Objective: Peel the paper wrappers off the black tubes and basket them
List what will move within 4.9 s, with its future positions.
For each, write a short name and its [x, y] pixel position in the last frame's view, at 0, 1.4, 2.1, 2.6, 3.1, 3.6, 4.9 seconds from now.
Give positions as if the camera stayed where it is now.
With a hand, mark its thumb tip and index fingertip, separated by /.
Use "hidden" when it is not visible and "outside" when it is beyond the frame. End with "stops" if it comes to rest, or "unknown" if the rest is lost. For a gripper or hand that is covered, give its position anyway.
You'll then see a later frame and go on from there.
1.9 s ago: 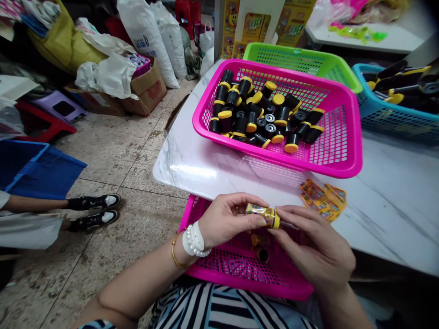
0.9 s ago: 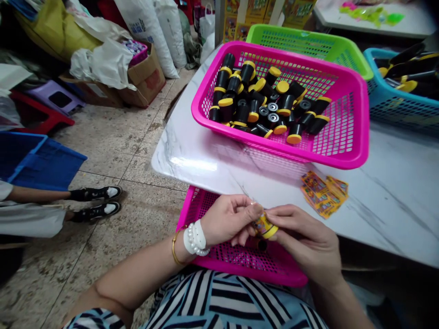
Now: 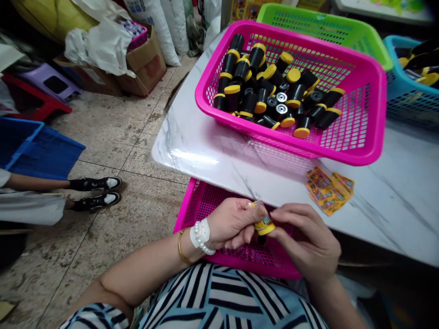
black tube with yellow cap: [303, 126] [303, 126] [303, 126] [303, 126] [303, 126] [306, 117] [288, 194]
yellow printed wrapper: hidden [325, 181] [277, 198] [281, 198] [267, 191] [259, 190] [261, 186]
left hand: [269, 206]/[258, 227] [262, 218]/[256, 215] [273, 192]/[267, 203] [271, 197]/[271, 197] [262, 192]/[261, 197] [259, 185]/[252, 183] [258, 185]/[250, 186]
right hand: [270, 228]/[272, 219] [326, 184]/[321, 188] [281, 197]/[275, 209] [288, 194]/[281, 212] [271, 199]/[266, 204] [287, 127]/[311, 119] [295, 199]/[295, 188]

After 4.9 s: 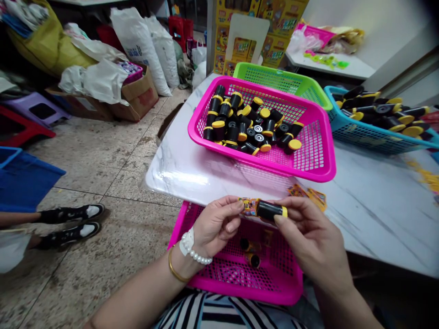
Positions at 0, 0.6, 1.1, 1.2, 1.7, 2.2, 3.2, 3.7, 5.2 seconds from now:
black tube with yellow cap: [272, 212] [269, 217] [268, 218] [270, 220] [272, 217] [272, 239] [260, 236] [253, 242] [237, 246]
yellow printed wrapper: [249, 207] [251, 211] [250, 213] [251, 214] [252, 213] [255, 226] [262, 233] [253, 238] [242, 245]
left hand: [247, 205]/[240, 206] [248, 206]/[242, 211] [247, 205]/[241, 212] [248, 207]/[240, 214] [251, 209]/[249, 220] [255, 237]/[248, 202] [260, 227]/[256, 221] [262, 257]/[257, 236] [248, 260]/[249, 238]
right hand: [277, 217]/[277, 206] [271, 227]/[274, 210] [271, 227]/[269, 215] [272, 227]/[269, 215] [276, 222]/[275, 211] [277, 252]/[280, 232] [266, 245]/[265, 233] [267, 256]/[265, 245] [248, 250]/[244, 239]

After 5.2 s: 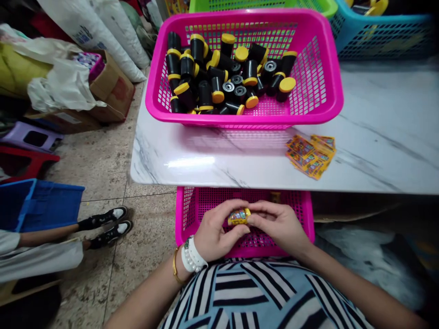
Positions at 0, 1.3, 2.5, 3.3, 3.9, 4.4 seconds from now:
yellow printed wrapper: hidden hidden [303, 147] [243, 181] [247, 189] [236, 183]
left hand: [248, 228]/[247, 207] [240, 206]/[240, 222] [244, 200]/[245, 203] [239, 178]/[238, 175] [237, 194]/[241, 190] [234, 187]/[237, 189]
right hand: [247, 219]/[243, 209] [249, 226]/[240, 220] [307, 145]/[304, 148] [253, 182]/[252, 175] [254, 181]/[252, 194] [244, 189]/[237, 188]

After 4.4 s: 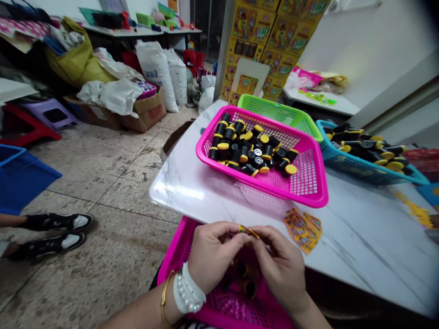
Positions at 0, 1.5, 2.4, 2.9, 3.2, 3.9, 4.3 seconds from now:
black tube with yellow cap: [287, 168] [267, 236] [257, 215] [261, 215] [261, 214] [262, 214] [268, 212]
yellow printed wrapper: [248, 232] [248, 228] [252, 210] [257, 212] [256, 211] [257, 212] [264, 209]
left hand: [246, 235]/[247, 238] [246, 223]/[246, 230] [267, 226]/[265, 217] [270, 226]/[266, 214] [271, 216]/[263, 212] [270, 211]/[262, 208] [277, 223]/[267, 206]
right hand: [254, 240]/[248, 237] [265, 242]/[268, 229] [262, 227]/[267, 213] [264, 225]/[267, 216] [262, 224]/[264, 215] [265, 221]/[264, 214] [277, 215]/[267, 211]

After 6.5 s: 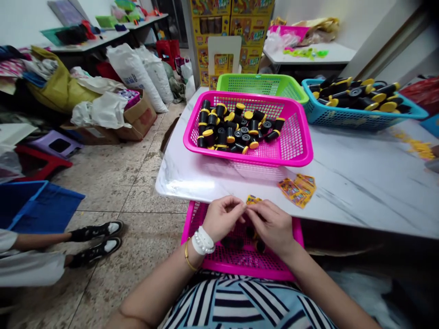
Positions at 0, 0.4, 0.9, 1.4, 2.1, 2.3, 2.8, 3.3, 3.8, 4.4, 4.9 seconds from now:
yellow printed wrapper: [253, 201] [251, 201] [249, 213] [249, 206] [245, 205] [244, 205] [234, 203] [236, 193] [226, 194] [208, 169] [173, 135]
left hand: [249, 204]/[245, 209] [246, 213]/[242, 224] [247, 213]/[246, 223] [234, 203]/[234, 202] [233, 202]/[234, 204] [235, 205]/[233, 207] [229, 206]/[231, 210] [230, 196]/[235, 195] [233, 200]/[231, 198] [206, 167]/[210, 173] [173, 127]/[178, 135]
right hand: [250, 209]/[245, 212] [256, 203]/[252, 203] [257, 219]/[255, 216] [254, 212]/[253, 224] [253, 211]/[252, 224] [251, 211]/[252, 225] [239, 209]/[238, 220] [239, 190]/[239, 193] [232, 193]/[231, 199] [196, 131]/[197, 130] [272, 120]/[281, 106]

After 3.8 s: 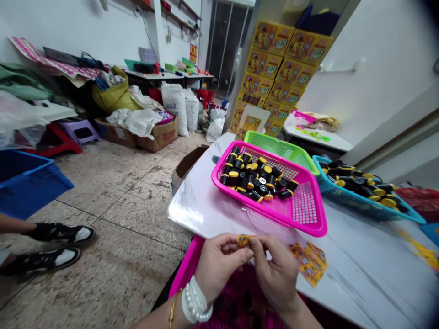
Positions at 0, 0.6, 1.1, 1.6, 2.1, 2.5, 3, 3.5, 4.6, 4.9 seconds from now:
yellow printed wrapper: [246, 241] [233, 208] [210, 167] hidden hidden hidden [216, 179] [255, 214] [262, 226] [266, 226]
black tube with yellow cap: hidden hidden hidden hidden hidden [273, 204] [273, 204] [275, 204] [280, 232] [283, 236]
pink plastic basket: [270, 187] [270, 187] [271, 186] [249, 175] [253, 186] [274, 177] [285, 177] stops
left hand: [254, 251]/[249, 247] [235, 207]/[232, 212] [214, 161]/[212, 168] [230, 153]/[225, 150] [208, 177]/[204, 171] [227, 178]/[224, 171] [225, 182]/[220, 179] [259, 215]/[252, 216] [265, 221]/[262, 227] [268, 223]/[263, 225]
right hand: [253, 242]/[249, 249] [226, 168]/[226, 168] [294, 182]/[302, 172] [283, 191]/[279, 193] [292, 195]/[290, 189] [314, 189]/[316, 182] [324, 195]/[338, 187] [277, 207]/[279, 203] [278, 236]/[278, 228] [282, 244]/[288, 232]

